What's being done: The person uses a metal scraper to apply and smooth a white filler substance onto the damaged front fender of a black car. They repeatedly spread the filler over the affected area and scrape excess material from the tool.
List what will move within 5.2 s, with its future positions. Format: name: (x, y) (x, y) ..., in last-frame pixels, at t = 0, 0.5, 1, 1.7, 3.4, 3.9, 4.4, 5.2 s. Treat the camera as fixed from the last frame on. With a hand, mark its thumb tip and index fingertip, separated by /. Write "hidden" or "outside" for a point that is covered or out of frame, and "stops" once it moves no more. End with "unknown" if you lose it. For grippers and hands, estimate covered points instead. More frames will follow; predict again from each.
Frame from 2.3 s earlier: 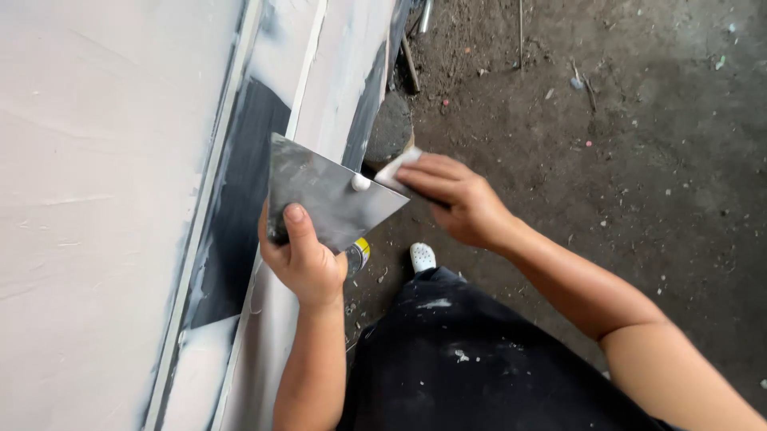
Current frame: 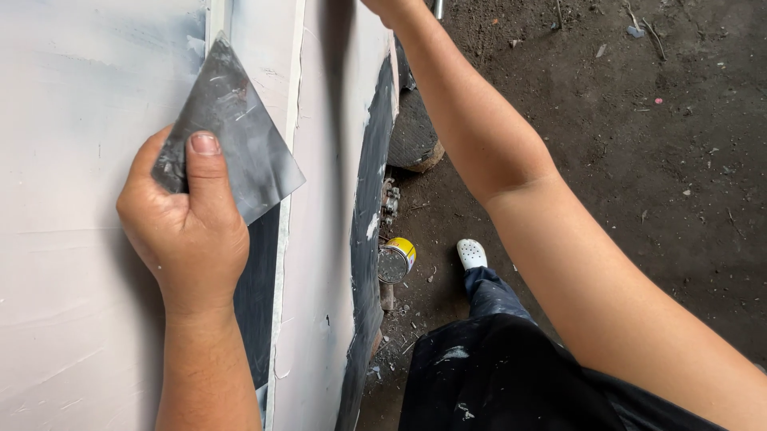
wide metal scraper plate: (234, 138) (230, 131) (224, 126) (231, 111) (230, 93) (240, 82) (247, 78) (253, 96)
left hand: (204, 131)/(215, 135) (197, 131)/(209, 135) (188, 125)/(199, 130) (200, 108)/(207, 109) (202, 92)/(211, 100) (219, 79)/(222, 81) (228, 87)/(227, 86) (233, 100)/(234, 99)

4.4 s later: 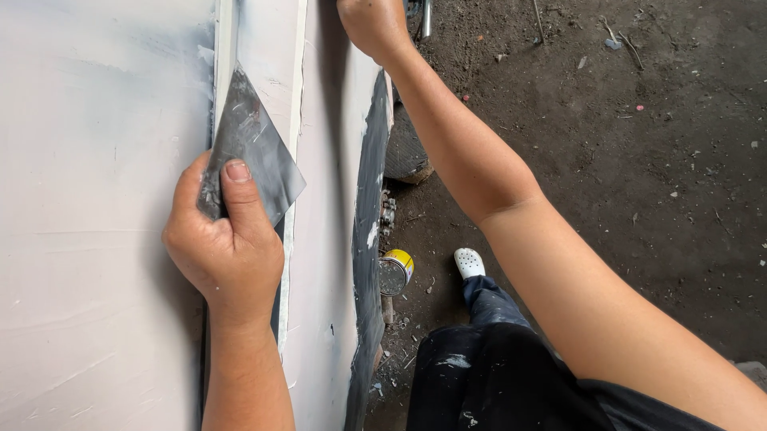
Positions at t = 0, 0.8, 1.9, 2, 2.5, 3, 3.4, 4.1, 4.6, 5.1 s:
wide metal scraper plate: (249, 150) (256, 164) (247, 218) (244, 226) (239, 266) (235, 303) (225, 331) (208, 388) outside outside
small metal scraper with filler-coated edge: hidden (355, 14) (346, 53) (344, 57) (339, 82) (334, 101) (328, 122) (318, 158) (312, 187) (312, 212)
left hand: (233, 161)/(232, 156) (239, 171)/(239, 166) (226, 233)/(228, 217) (223, 243)/(226, 227) (217, 285)/(222, 268) (212, 325)/(218, 301) (203, 354)/(210, 330) (181, 417)/(195, 384) outside outside
right hand: outside/(353, 15) (348, 13)/(354, 15) (345, 62)/(337, 33) (344, 66)/(336, 37) (340, 91)/(328, 57) (339, 114)/(324, 75) (335, 136)/(316, 99) (329, 175)/(309, 141) (326, 204)/(303, 171) (323, 225)/(301, 197)

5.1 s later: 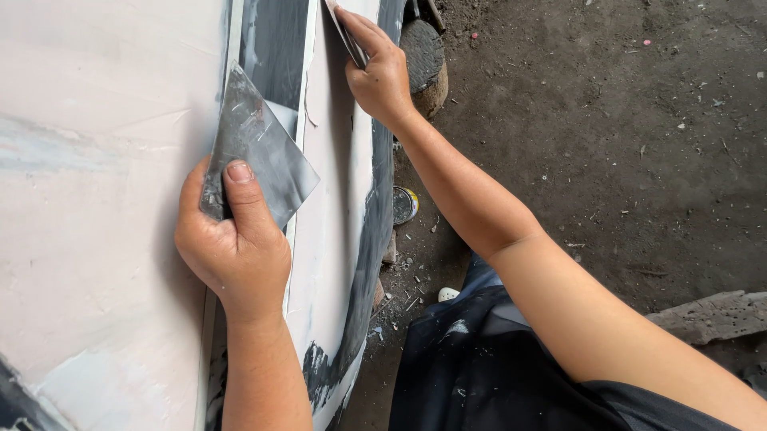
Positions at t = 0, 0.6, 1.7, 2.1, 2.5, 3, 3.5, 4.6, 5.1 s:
wide metal scraper plate: (255, 151) (253, 197) (253, 289) (246, 312) (241, 334) (242, 375) outside outside outside
small metal scraper with filler-coated edge: (346, 35) (348, 55) (329, 149) (327, 166) (327, 182) (329, 209) (328, 240) (333, 299) (321, 325)
left hand: (235, 161)/(240, 160) (232, 212)/(237, 204) (232, 309)/(237, 290) (222, 334)/(229, 311) (218, 359)/(224, 334) (217, 404)/(224, 374) outside outside outside
right hand: (353, 58)/(340, 8) (352, 71)/(339, 28) (349, 175)/(325, 130) (346, 191)/(321, 148) (346, 206)/(320, 166) (347, 231)/(321, 193) (346, 261)/(320, 228) (347, 315)/(325, 291) (337, 340)/(313, 320)

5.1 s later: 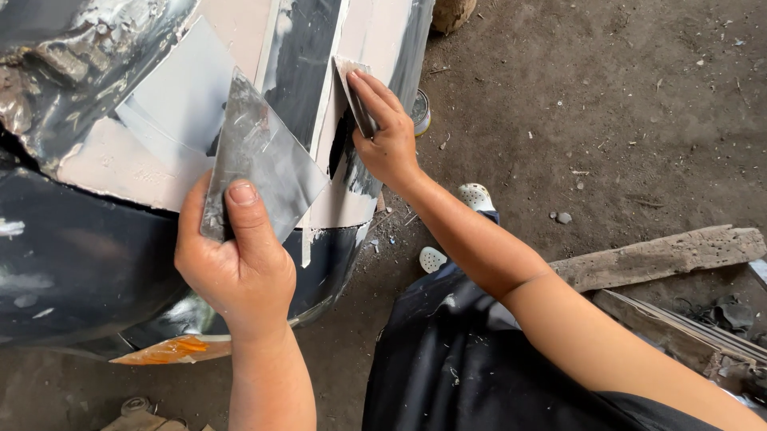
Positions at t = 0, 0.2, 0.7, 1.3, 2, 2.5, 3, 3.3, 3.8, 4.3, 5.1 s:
wide metal scraper plate: (260, 159) (254, 164) (247, 167) (240, 173) (231, 173) (228, 188) (266, 281) (312, 288) (364, 265) (383, 191) (397, 65)
small metal scraper with filler-coated edge: (355, 95) (351, 106) (348, 125) (340, 152) (336, 177) (334, 207) (384, 238) (374, 274) (406, 267) (456, 179) (457, 42)
left hand: (239, 181)/(242, 174) (233, 189)/(233, 181) (228, 193)/(228, 184) (219, 199)/(220, 188) (213, 201)/(217, 191) (212, 215)/(214, 204) (250, 307)/(241, 281) (277, 310)/(278, 282) (355, 279)/(349, 258) (360, 200)/(360, 181) (373, 62)/(373, 58)
right hand: (363, 126)/(351, 76) (360, 136)/(347, 88) (355, 151)/(345, 107) (348, 179)/(334, 141) (342, 197)/(328, 176) (333, 221)/(323, 207) (393, 250)/(362, 226) (410, 285)/(363, 274) (427, 303)/(388, 293) (474, 209)/(445, 187) (491, 72)/(452, 46)

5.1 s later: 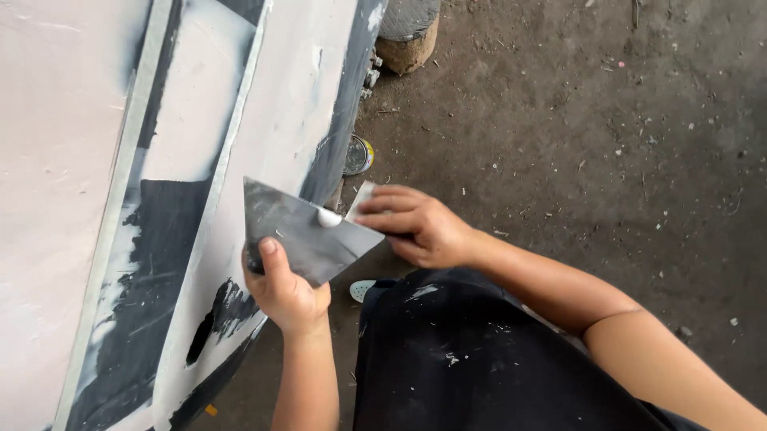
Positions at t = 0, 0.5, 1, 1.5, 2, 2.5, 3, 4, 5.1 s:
wide metal scraper plate: (302, 231) (284, 185) (249, 264) (222, 296) (208, 304) (262, 308) (247, 331) (225, 372) (223, 339)
small metal scraper with filler-coated edge: (370, 208) (368, 127) (314, 129) (335, 52) (313, 150) (284, 179) (318, 298) (282, 156) (301, 304)
left hand: (272, 236)/(279, 217) (278, 210)/(265, 193) (228, 289)/(216, 269) (222, 336)/(206, 304) (203, 325)/(190, 314) (255, 327)/(243, 312) (228, 345)/(231, 318) (207, 390)/(209, 373) (210, 353)/(209, 333)
right hand: (401, 240)/(361, 219) (377, 146)/(359, 114) (330, 141)/(309, 109) (342, 79)/(327, 42) (333, 165)/(312, 133) (300, 203)/(282, 165) (352, 308)/(310, 295) (280, 181)/(285, 145) (318, 324)/(283, 308)

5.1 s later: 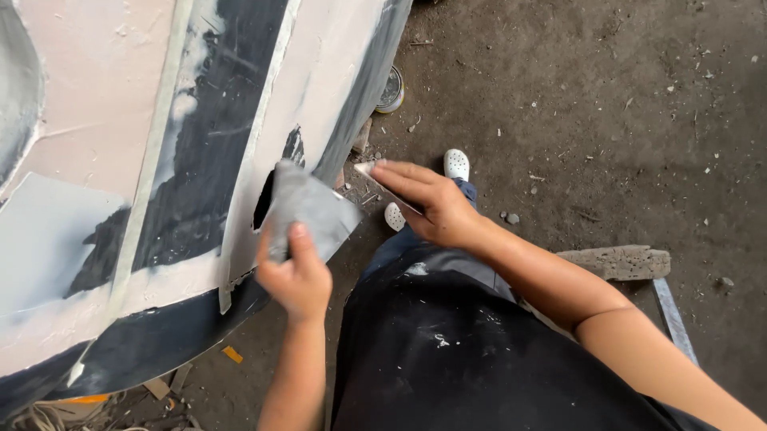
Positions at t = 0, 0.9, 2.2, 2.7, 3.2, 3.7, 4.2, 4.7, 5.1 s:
wide metal scraper plate: (309, 212) (269, 257) (345, 185) (309, 244) (323, 257) (354, 243) (336, 285) (316, 285) (325, 277)
small metal scraper with filler-coated edge: (386, 187) (339, 113) (386, 226) (353, 91) (330, 136) (418, 221) (391, 238) (333, 138) (332, 159)
left hand: (298, 222)/(293, 207) (258, 276)/(239, 258) (335, 196)/(324, 174) (294, 259)/(288, 238) (316, 270)/(300, 249) (343, 252)/(337, 232) (332, 300)/(315, 283) (306, 301)/(294, 283) (312, 291)/(297, 268)
right hand: (399, 213)/(369, 186) (346, 128)/(342, 87) (408, 224)/(374, 203) (358, 109)/(363, 75) (346, 151)/(341, 109) (441, 241)/(409, 216) (412, 262)/(377, 258) (339, 154)/(319, 137) (352, 177)/(327, 152)

